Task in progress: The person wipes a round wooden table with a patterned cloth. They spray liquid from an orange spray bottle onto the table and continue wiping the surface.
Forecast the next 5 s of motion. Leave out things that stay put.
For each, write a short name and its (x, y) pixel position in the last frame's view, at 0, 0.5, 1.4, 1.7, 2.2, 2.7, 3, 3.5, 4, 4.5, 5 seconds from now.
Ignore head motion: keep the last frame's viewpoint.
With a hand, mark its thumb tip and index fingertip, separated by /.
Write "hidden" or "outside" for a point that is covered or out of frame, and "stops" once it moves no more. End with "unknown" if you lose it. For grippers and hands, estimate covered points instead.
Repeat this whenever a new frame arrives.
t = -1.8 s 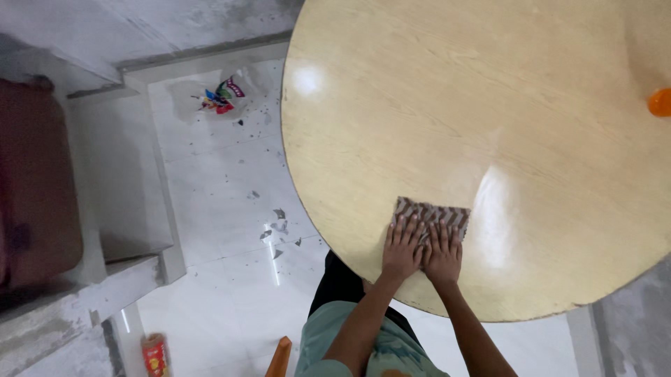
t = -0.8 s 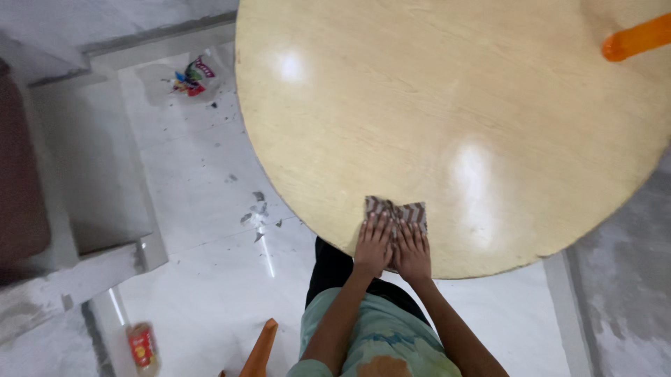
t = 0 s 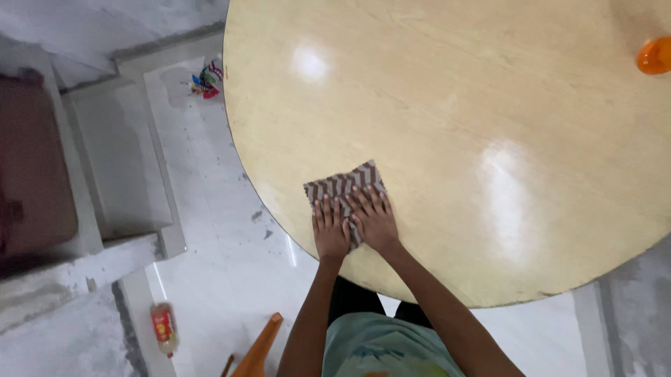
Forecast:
brown chevron patterned cloth: (348, 204) (514, 279) (517, 287) (559, 252) outside (638, 200) (583, 189) (529, 192) (522, 169) (499, 197) (379, 262)
orange spray bottle: (657, 55) (657, 55) (657, 55) (657, 55) (657, 55) (657, 55) (657, 55) outside (559, 85) (466, 172) (405, 238)
left hand: (347, 218)/(336, 197) (486, 289)/(489, 264) (509, 292)/(512, 264) (555, 258)/(557, 230) outside (634, 208)/(627, 180) (570, 209)/(565, 183) (522, 182)/(492, 173) (517, 159)/(488, 151) (486, 187)/(462, 180) (371, 259)/(351, 252)
right hand: (354, 217)/(350, 196) (518, 293)/(522, 270) (521, 285)/(535, 260) (563, 252)/(575, 229) outside (637, 197)/(643, 172) (595, 197)/(593, 171) outside (540, 98)/(534, 89) (424, 172)/(427, 167) (357, 228)/(362, 226)

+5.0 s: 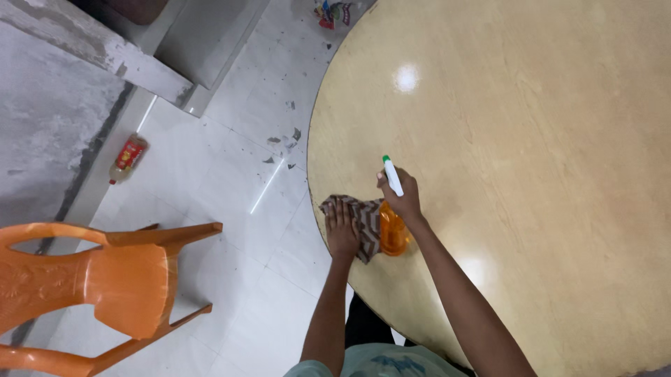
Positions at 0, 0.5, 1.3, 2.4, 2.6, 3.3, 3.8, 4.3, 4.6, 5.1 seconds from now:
brown chevron patterned cloth: (354, 225) (406, 243) (476, 285) (477, 281) (479, 282) (466, 280) (471, 281) (467, 270) (446, 255) (429, 256)
orange spray bottle: (393, 218) (435, 272) (568, 352) (601, 293) (654, 299) (650, 287) stops
left hand: (351, 218)/(341, 201) (411, 253)/(409, 233) (502, 311)/(509, 285) (482, 300)/(496, 279) (483, 302)/(497, 279) (432, 288)/(431, 271) (449, 276)/(443, 271) (458, 235)/(448, 234) (404, 240)/(397, 235) (399, 283)/(403, 262)
right hand: (377, 172)/(379, 176) (446, 249)/(440, 247) outside/(662, 372) outside outside (477, 321)/(486, 309) (468, 303)/(468, 302) (507, 275)/(505, 274) (462, 289)/(465, 284) (429, 287)/(439, 273)

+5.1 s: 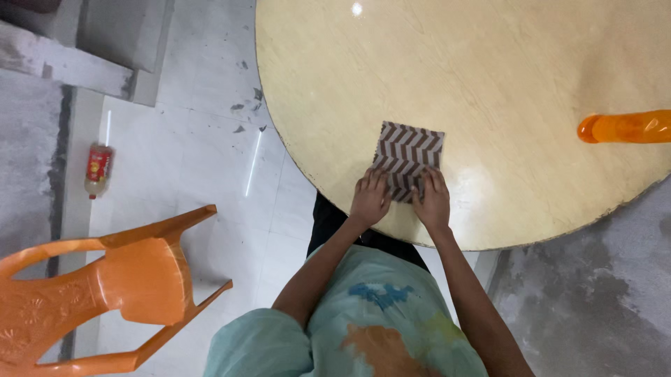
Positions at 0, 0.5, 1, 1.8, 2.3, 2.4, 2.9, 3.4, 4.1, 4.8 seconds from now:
brown chevron patterned cloth: (408, 160) (385, 125) (346, 103) (359, 104) (337, 119) (352, 100) (295, 91) (301, 57) (297, 53) (279, 5)
left hand: (387, 195)/(385, 174) (376, 127)/(380, 107) (338, 114)/(340, 93) (355, 108)/(355, 90) (338, 124)/(335, 106) (352, 107)/(352, 88) (299, 96)/(294, 79) (294, 63)/(293, 45) (292, 61)/(291, 41) (276, 7)/outside
right hand: (414, 189)/(422, 174) (383, 132)/(391, 115) (360, 120)/(366, 104) (358, 107)/(364, 91) (340, 122)/(345, 107) (352, 102)/(361, 86) (300, 95)/(303, 82) (301, 62)/(311, 46) (297, 62)/(308, 48) (281, 13)/(293, 1)

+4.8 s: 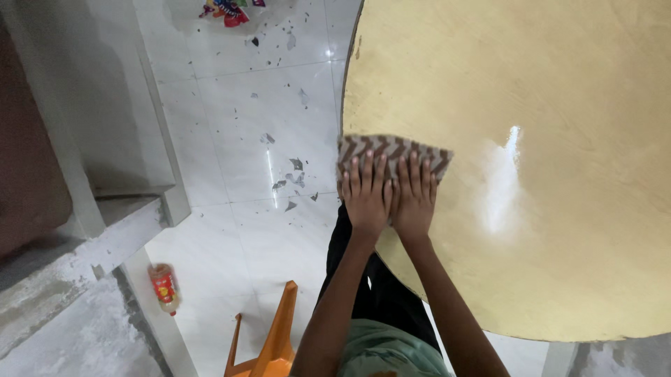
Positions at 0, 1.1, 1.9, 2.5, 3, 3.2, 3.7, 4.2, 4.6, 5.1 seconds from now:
brown chevron patterned cloth: (391, 175) (450, 92) (407, 61) (453, 32) (428, 141) (434, 136) outside (443, 75) (569, 36) (454, 21)
left hand: (390, 181)/(383, 155) (446, 100)/(447, 65) (404, 65)/(404, 26) (445, 37)/outside (420, 143)/(428, 112) (422, 131)/(434, 98) outside (442, 76)/(459, 40) (570, 20)/outside (454, 18)/outside
right hand: (396, 183)/(404, 160) (450, 104)/(467, 79) (411, 70)/(427, 42) (452, 40)/(477, 15) (431, 153)/(454, 128) (425, 139)/(450, 120) outside (442, 83)/(466, 65) (561, 34)/(603, 31) (455, 31)/(478, 10)

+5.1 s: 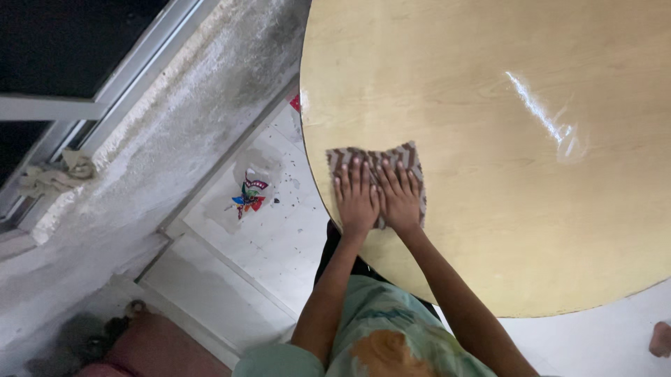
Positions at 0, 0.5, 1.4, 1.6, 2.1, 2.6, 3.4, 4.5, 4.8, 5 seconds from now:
brown chevron patterned cloth: (376, 186) (424, 113) (396, 103) (334, 142) (429, 167) (348, 99) (430, 14) outside (381, 44) (436, 71)
left hand: (375, 186)/(365, 162) (420, 110)/(420, 80) (392, 101)/(387, 71) (324, 136)/(315, 109) (432, 166)/(439, 138) (343, 97)/(339, 67) (428, 2)/outside outside (381, 33)/outside (439, 68)/(455, 36)
right hand: (381, 189)/(384, 168) (423, 112)/(439, 90) (395, 103)/(409, 80) (328, 137)/(332, 112) (433, 166)/(448, 148) (348, 103)/(353, 77) (427, 15)/outside outside (383, 48)/(395, 25) (438, 76)/(457, 62)

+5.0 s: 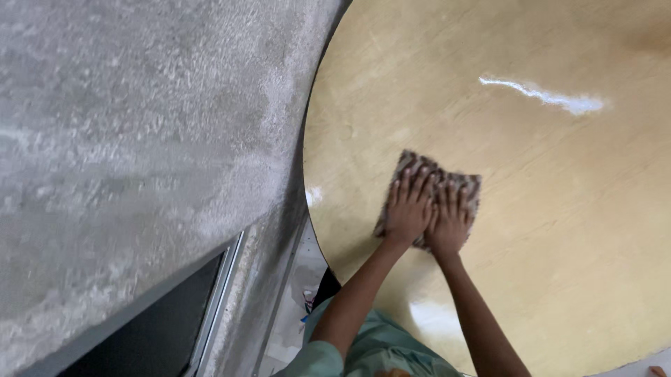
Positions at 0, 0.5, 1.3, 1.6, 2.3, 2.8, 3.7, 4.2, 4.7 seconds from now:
brown chevron patterned cloth: (429, 203) (376, 108) (460, 109) (387, 78) (483, 93) outside outside (408, 130) (480, 61)
left hand: (431, 202)/(430, 175) (368, 102)/(361, 74) (459, 104)/(467, 76) (378, 72)/(373, 46) (482, 89)/(488, 59) outside outside (404, 128)/(398, 99) (475, 56)/(485, 26)
right hand: (433, 205)/(442, 186) (376, 106)/(384, 80) (462, 108)/(482, 88) (384, 70)/(398, 39) (490, 91)/(510, 69) outside outside (411, 126)/(416, 101) (486, 56)/(506, 35)

